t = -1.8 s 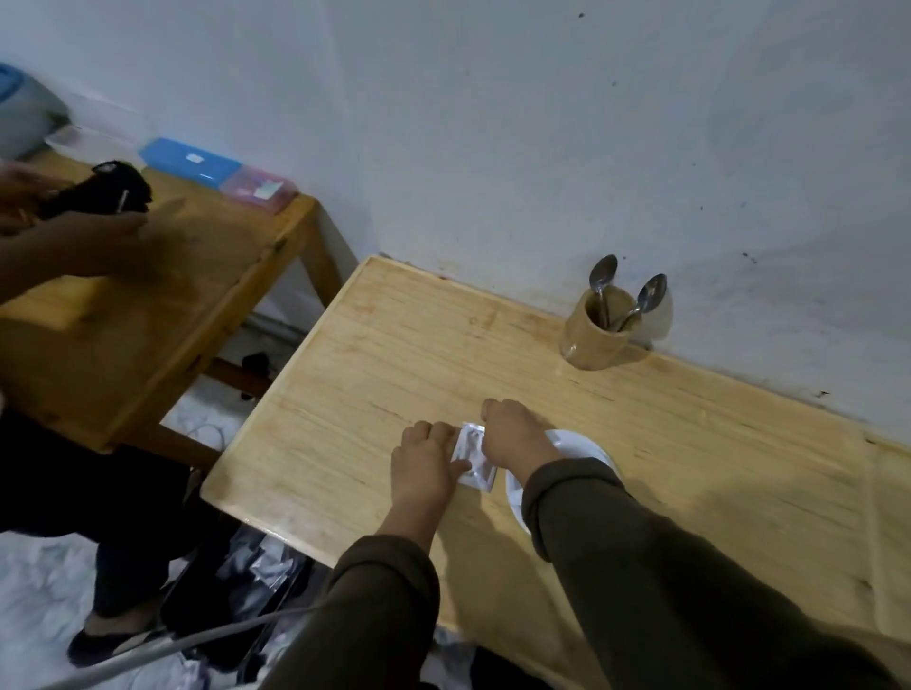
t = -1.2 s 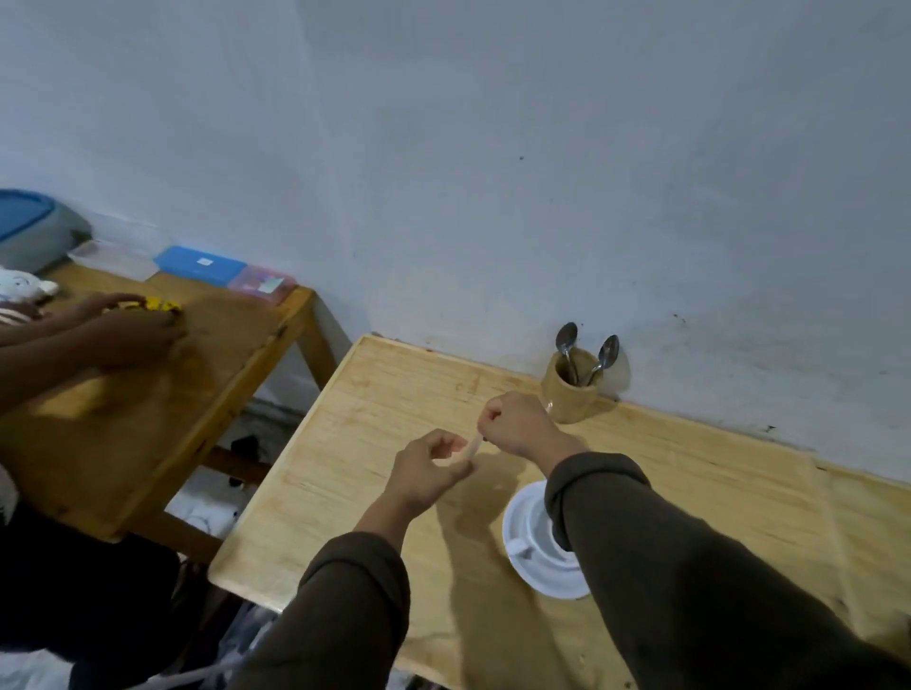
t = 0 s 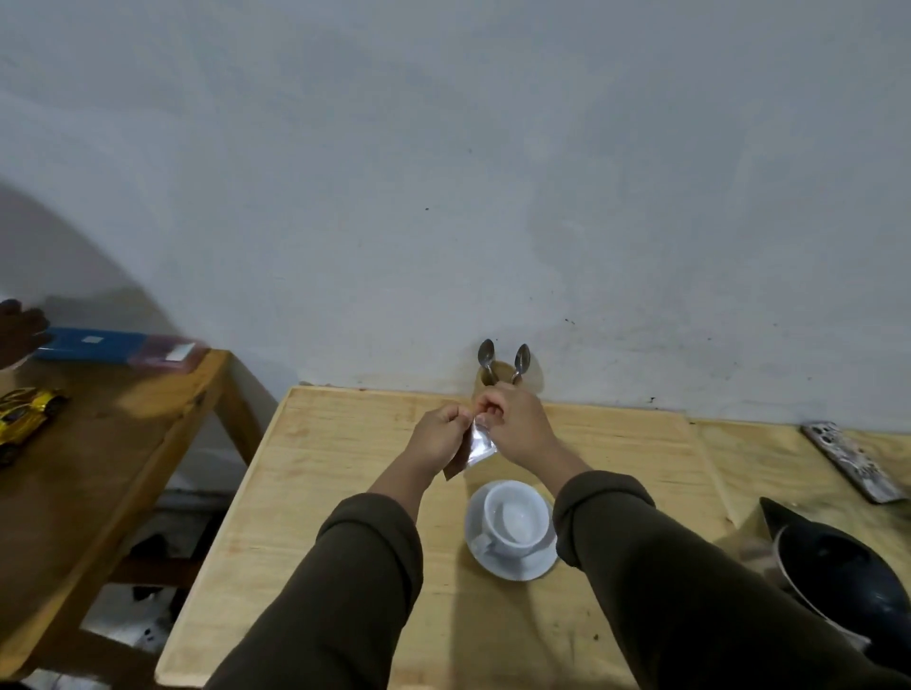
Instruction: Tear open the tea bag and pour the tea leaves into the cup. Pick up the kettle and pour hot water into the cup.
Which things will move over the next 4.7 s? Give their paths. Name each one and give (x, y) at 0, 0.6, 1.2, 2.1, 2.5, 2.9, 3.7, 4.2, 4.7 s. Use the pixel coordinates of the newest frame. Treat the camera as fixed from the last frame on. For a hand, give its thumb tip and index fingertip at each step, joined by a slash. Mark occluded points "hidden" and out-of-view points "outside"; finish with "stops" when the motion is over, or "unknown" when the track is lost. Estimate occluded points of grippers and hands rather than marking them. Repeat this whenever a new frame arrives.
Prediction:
silver tea sachet: (473, 447) (488, 465) (521, 501) (524, 495) (532, 494) (530, 490) (425, 514) (425, 531) (421, 536)
left hand: (464, 414)/(477, 428) (478, 434)/(491, 449) (515, 489)/(497, 498) (526, 463)/(520, 491) (526, 470)/(518, 488) (515, 491)/(504, 491) (416, 527)/(414, 524) (413, 535)/(408, 526) (486, 588)/(464, 575)
right hand: (484, 418)/(479, 417) (511, 465)/(508, 467) (521, 516)/(517, 494) (538, 505)/(546, 508) (540, 503)/(549, 506) (531, 501)/(536, 471) (431, 521)/(432, 514) (449, 498)/(446, 499) (632, 536)/(625, 514)

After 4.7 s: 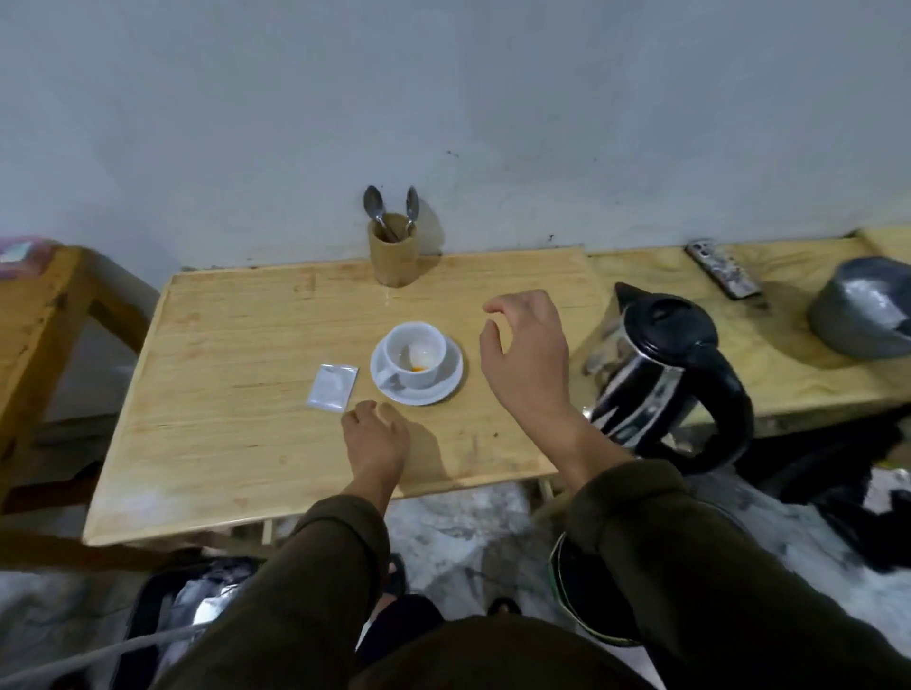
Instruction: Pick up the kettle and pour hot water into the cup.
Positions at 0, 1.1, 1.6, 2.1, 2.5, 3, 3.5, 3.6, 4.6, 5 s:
steel kettle with black lid and handle: (652, 373) (615, 370) (544, 365) (534, 374) (531, 371) (536, 369) (532, 368) (533, 368) (543, 370) (583, 360)
left hand: (392, 414)/(375, 411) (407, 392)/(398, 402) (378, 372)/(381, 401) (377, 378)/(384, 397) (377, 376)/(381, 405) (379, 375)/(381, 406) (378, 376)/(383, 405) (378, 376)/(383, 405) (396, 386)/(396, 398) (452, 414)/(415, 394)
right hand: (491, 325)/(487, 309) (698, 388)/(704, 376) (580, 320)/(583, 301) (529, 310)/(524, 300) (517, 298)/(514, 284) (522, 296)/(521, 277) (522, 296)/(522, 275) (524, 295)/(524, 273) (563, 309)/(565, 296) (656, 338)/(657, 321)

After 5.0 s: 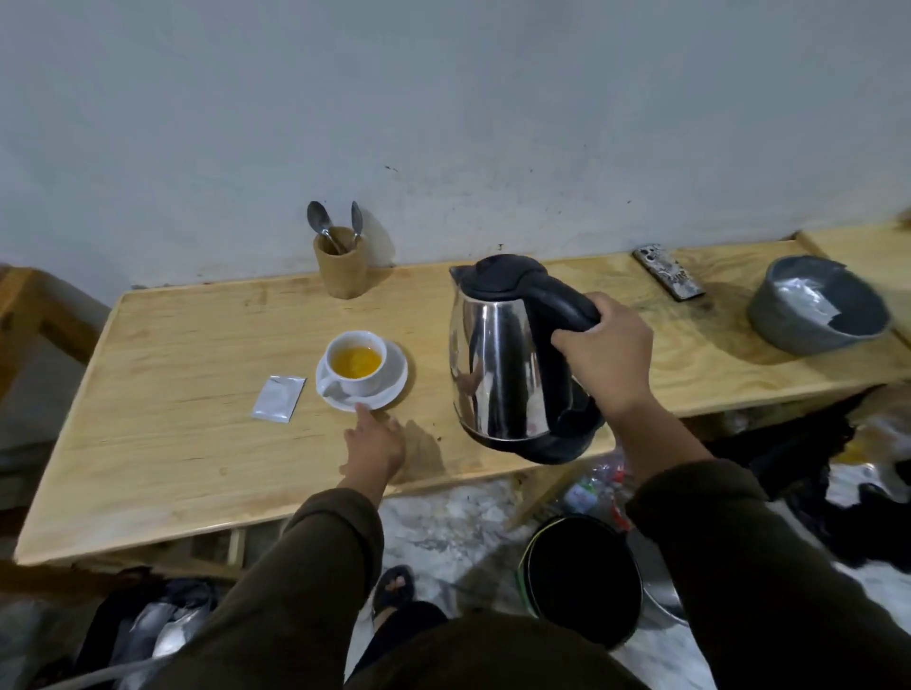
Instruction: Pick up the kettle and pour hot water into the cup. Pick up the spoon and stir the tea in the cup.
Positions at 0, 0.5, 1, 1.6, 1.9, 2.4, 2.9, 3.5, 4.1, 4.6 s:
steel kettle with black lid and handle: (510, 360) (572, 372) (565, 376) (570, 348) stops
metal spoon: (354, 239) (354, 239) (354, 239) (354, 239) (354, 239) (354, 239) (358, 237) (351, 200) (387, 355) (379, 367)
left hand: (392, 418)/(358, 401) (404, 426)/(365, 400) (394, 418)/(359, 405) (339, 402)/(315, 412) (309, 378)/(320, 399) (316, 367)/(333, 391) (321, 378)/(325, 386) stops
right hand: (561, 334)/(562, 317) (622, 382)/(631, 360) (604, 400)/(617, 381) (507, 363)/(543, 320) (371, 342)/(385, 317) (353, 259)/(361, 266) (357, 229)/(359, 237) (362, 171)/(355, 176) (368, 352)/(381, 357) (379, 360)/(381, 352)

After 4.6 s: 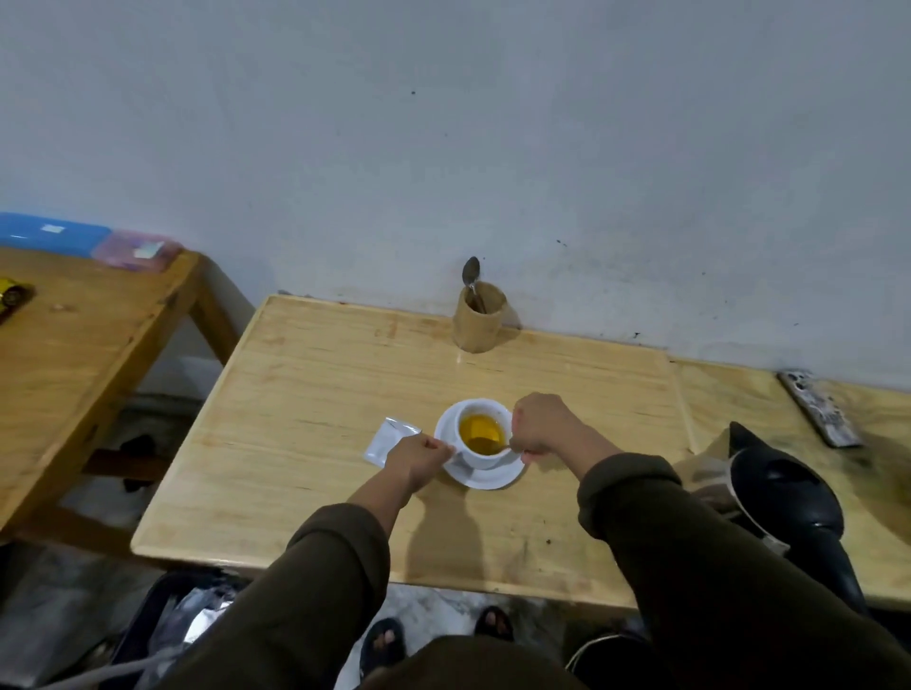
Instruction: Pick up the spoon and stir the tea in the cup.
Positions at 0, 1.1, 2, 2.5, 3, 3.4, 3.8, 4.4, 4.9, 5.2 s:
metal spoon: (507, 448) (511, 423) (498, 414) (500, 415) (502, 406) (504, 408) (505, 419) (504, 411) (505, 411) (492, 422)
right hand: (514, 445)/(519, 439) (520, 406)/(511, 412) (501, 406)/(494, 406) (500, 403)/(489, 404) (503, 400)/(492, 402) (506, 398)/(494, 404) (507, 400)/(497, 412) (505, 397)/(495, 404) (506, 396)/(494, 404) (495, 404)/(487, 414)

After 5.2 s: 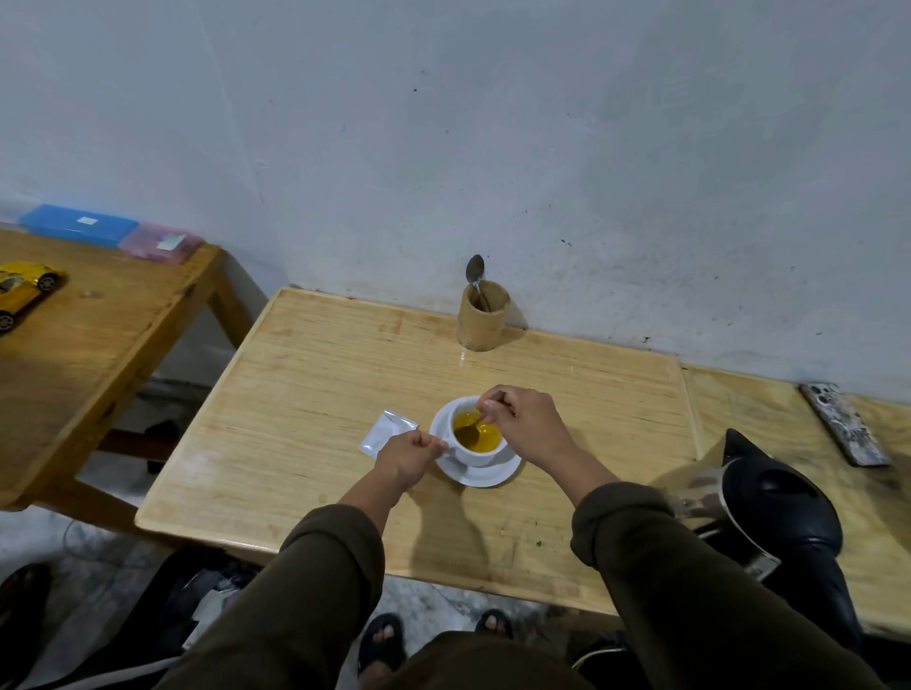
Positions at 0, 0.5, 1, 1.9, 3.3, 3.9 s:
metal spoon: (483, 418) (482, 418) (480, 413) (495, 455) (556, 474) (556, 474)
right hand: (486, 400)/(478, 410) (487, 400)/(479, 409) (485, 399)/(476, 407) (490, 460)/(490, 458) (547, 502)/(549, 502) (554, 501)/(555, 500)

